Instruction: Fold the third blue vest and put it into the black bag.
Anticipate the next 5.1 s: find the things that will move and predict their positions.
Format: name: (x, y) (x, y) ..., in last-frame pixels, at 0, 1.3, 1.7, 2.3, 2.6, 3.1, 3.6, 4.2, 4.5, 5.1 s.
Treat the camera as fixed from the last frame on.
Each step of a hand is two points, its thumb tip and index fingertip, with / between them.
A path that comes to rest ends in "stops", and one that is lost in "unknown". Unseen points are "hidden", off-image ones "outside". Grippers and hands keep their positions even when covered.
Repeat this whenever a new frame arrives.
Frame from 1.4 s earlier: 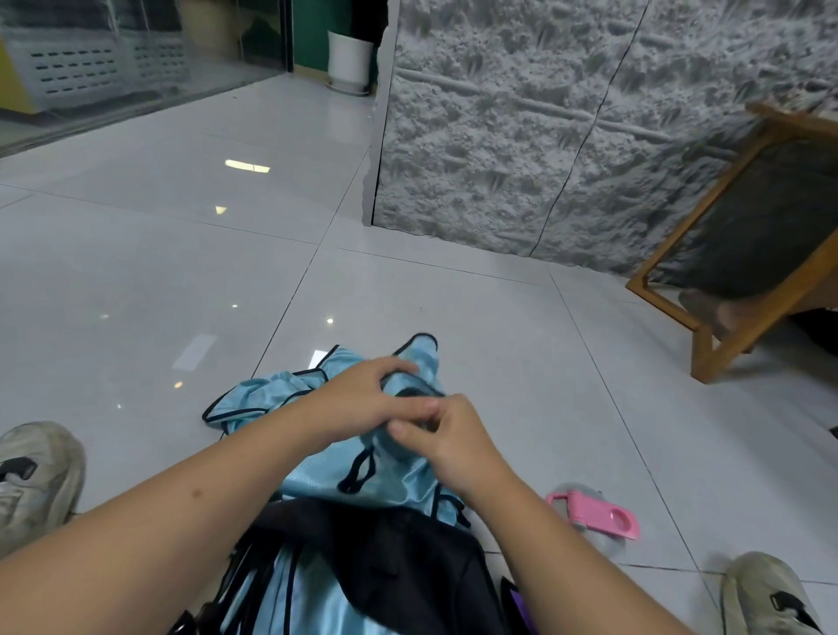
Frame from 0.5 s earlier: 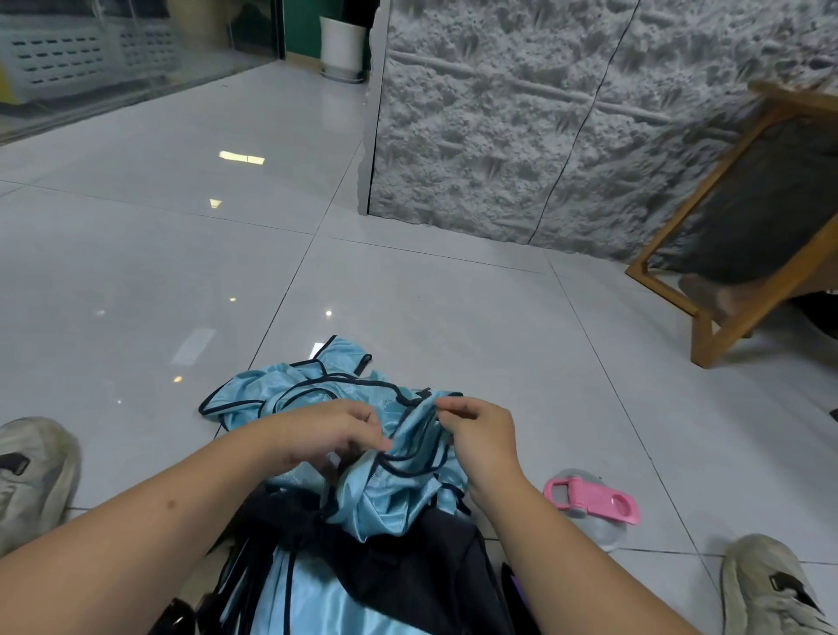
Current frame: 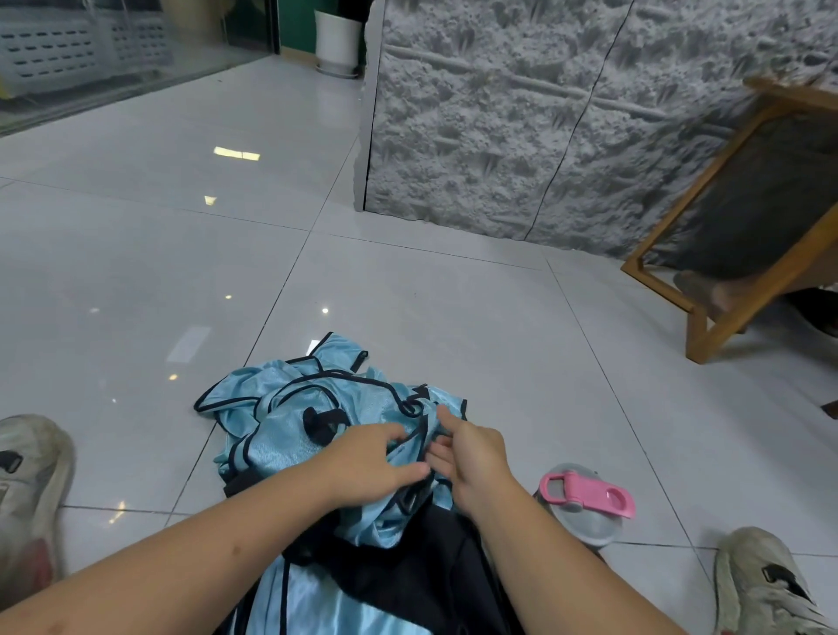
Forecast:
light blue vest with black trim: (386, 511) (387, 466) (381, 481) (396, 450) (416, 394) (457, 295) (462, 257) (466, 270) (458, 279) (473, 267)
left hand: (432, 463)/(415, 460) (404, 360)/(376, 380) (382, 421)/(370, 418) (406, 374)/(398, 374) (402, 277)/(415, 281) (508, 44)/(524, 78) (502, 18)/(528, 36) outside/(510, 59) outside/(501, 56) (470, 128)/(497, 105)
right hand: (427, 420)/(430, 434) (457, 402)/(457, 385) (440, 451)/(437, 453) (457, 383)/(450, 386) (486, 300)/(469, 297) (603, 68)/(564, 49) (572, 48)/(521, 30) (577, 63)/(522, 33) (496, 100)/(480, 59) (573, 56)/(544, 29)

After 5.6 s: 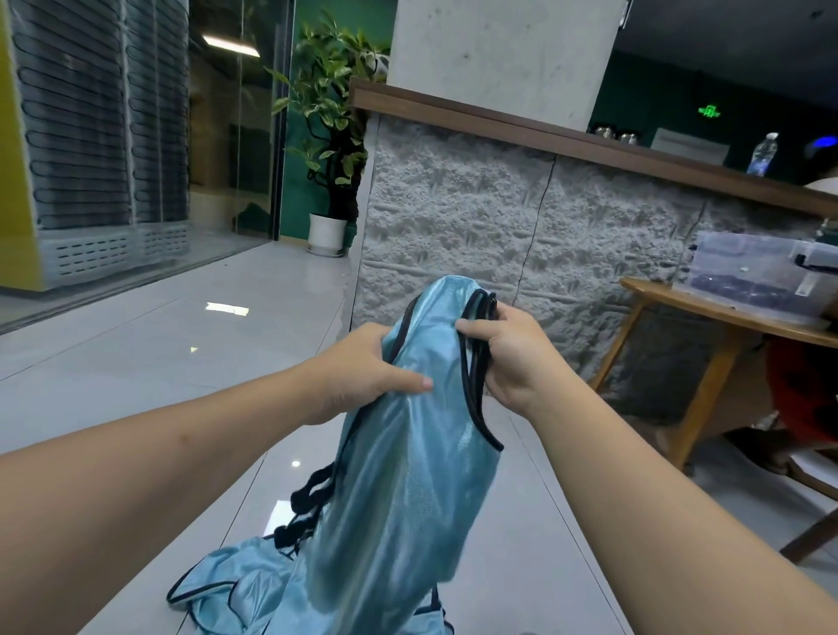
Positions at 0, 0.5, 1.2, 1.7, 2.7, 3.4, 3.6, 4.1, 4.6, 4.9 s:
light blue vest with black trim: (406, 458) (374, 448) (396, 451) (419, 461) (395, 463) (400, 471) (408, 462) (420, 471) (404, 459) (407, 468)
left hand: (425, 380)/(430, 358) (408, 298)/(400, 307) (306, 277)/(366, 333) (315, 273)/(405, 346) (401, 378)/(402, 329) (373, 379)/(361, 379) (365, 343)/(365, 364) (384, 373)/(400, 405) (339, 345)/(379, 397) (387, 424)/(368, 397)
right hand: (461, 323)/(451, 318) (404, 415)/(385, 429) (441, 358)/(428, 345) (476, 356)/(464, 355) (445, 416)/(454, 389) (474, 397)/(461, 390) (473, 370)/(458, 368) (489, 363)/(464, 382) (451, 425)/(491, 379) (458, 419)/(448, 415)

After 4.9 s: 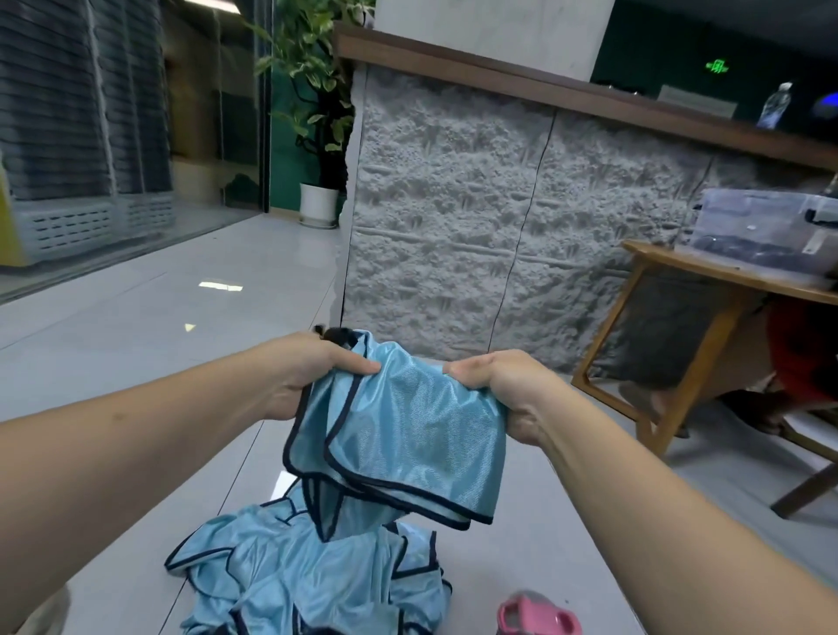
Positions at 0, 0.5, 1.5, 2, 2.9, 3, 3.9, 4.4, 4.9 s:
light blue vest with black trim: (399, 432) (392, 437) (363, 579) outside outside outside outside outside outside
light blue vest with black trim: (327, 579) (327, 579) (327, 579) (327, 579) (327, 579) (327, 579) (327, 579) (327, 579) (358, 564)
left hand: (377, 387)/(358, 361) (336, 416)/(374, 370) (303, 548)/(318, 526) outside outside outside outside (334, 606)/(349, 596) (346, 582)/(349, 550)
right hand: (452, 382)/(442, 377) (452, 420)/(446, 415) (436, 536)/(425, 520) outside outside outside outside (362, 596)/(357, 603) (388, 563)/(385, 567)

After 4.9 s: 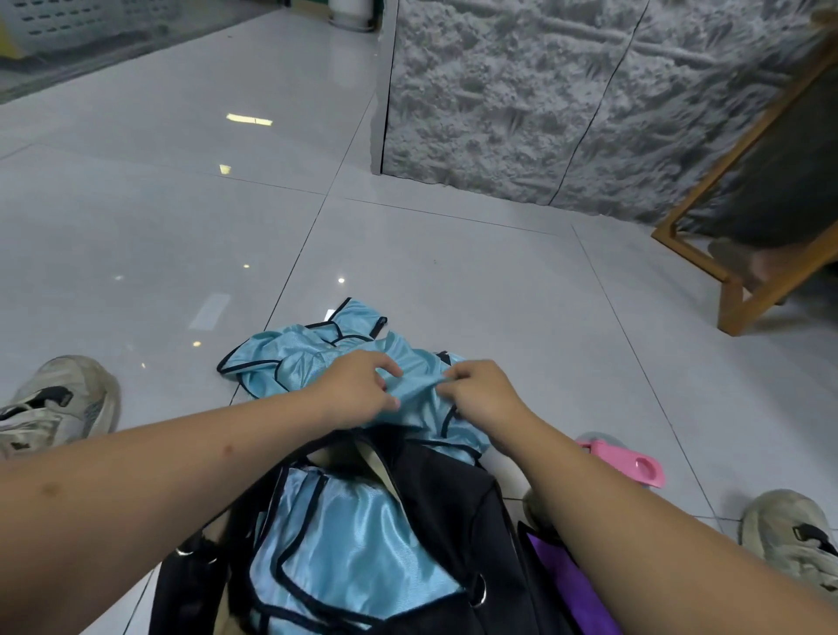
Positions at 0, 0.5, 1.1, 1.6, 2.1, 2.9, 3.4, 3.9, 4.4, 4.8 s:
light blue vest with black trim: (412, 390) (405, 344) (403, 334) (402, 321) (433, 339) (439, 322) (428, 327) (433, 364) (456, 372) (470, 387)
left hand: (399, 405)/(401, 376) (353, 331)/(367, 337) (396, 255)/(409, 264) (406, 226)/(420, 216) (475, 203)/(467, 237) (384, 266)/(387, 272) (374, 210)/(388, 216) (466, 248)/(480, 225) (411, 297)/(385, 213) (351, 274)/(362, 278)
right hand: (444, 392)/(441, 396) (482, 279)/(479, 286) (491, 296)/(498, 286) (397, 344)/(435, 266) (497, 275)/(483, 252) (519, 258)/(502, 260) (488, 275)/(485, 300) (507, 307)/(465, 260) (531, 283)/(487, 240) (552, 303)/(535, 288)

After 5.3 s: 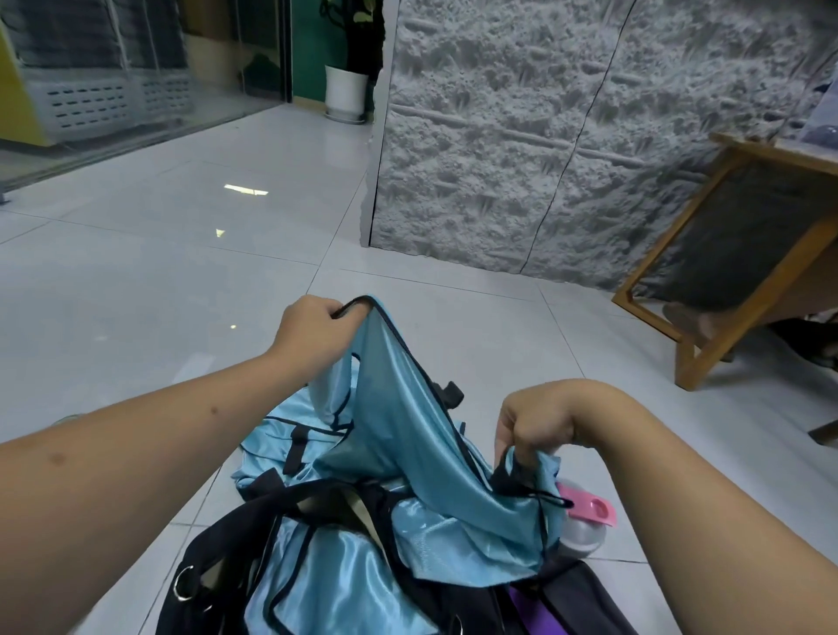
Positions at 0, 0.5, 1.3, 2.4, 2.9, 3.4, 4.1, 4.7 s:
light blue vest with black trim: (426, 458) (422, 468) (430, 440) (436, 447) (442, 442) (470, 397) (485, 247) (473, 280)
left hand: (362, 301)/(328, 331) (420, 322)/(393, 326) (417, 347)/(425, 311) (342, 445)/(372, 422) (362, 420)/(349, 415) (378, 267)/(402, 288) outside outside/(362, 13)
right hand: (534, 475)/(508, 477) (389, 394)/(397, 400) (472, 311)/(463, 327) (483, 302)/(494, 327) (515, 291)/(511, 280) (538, 212)/(513, 197) outside outside

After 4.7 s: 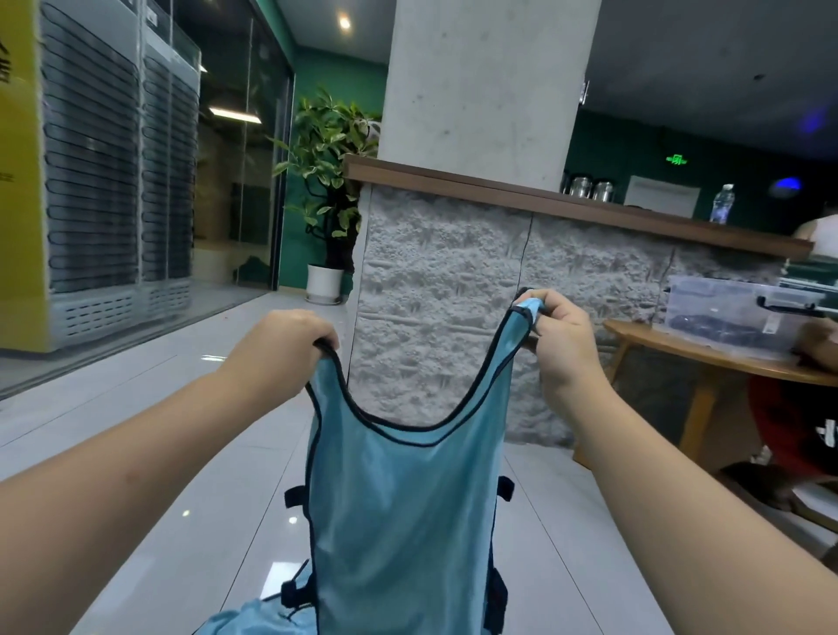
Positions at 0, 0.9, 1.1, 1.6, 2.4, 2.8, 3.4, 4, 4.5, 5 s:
light blue vest with black trim: (406, 511) (420, 490) (418, 496) (425, 490) (421, 499) (382, 523) (374, 541) (400, 570) (392, 589) (376, 579)
left hand: (305, 343)/(333, 345) (434, 359)/(432, 312) (436, 362)/(429, 323) (393, 454)/(392, 478) (385, 473)/(403, 444) (389, 462)/(402, 467) (370, 389)/(391, 422) (371, 471)/(382, 460) (369, 466)/(369, 478) (341, 502)/(333, 499)
right hand: (525, 326)/(511, 314) (442, 352)/(440, 340) (440, 361)/(439, 346) (463, 328)/(468, 315) (506, 309)/(512, 287) (476, 374)/(474, 375) (430, 481)/(387, 514) (447, 493)/(437, 491) (450, 501)/(439, 476) (435, 531)/(444, 530)

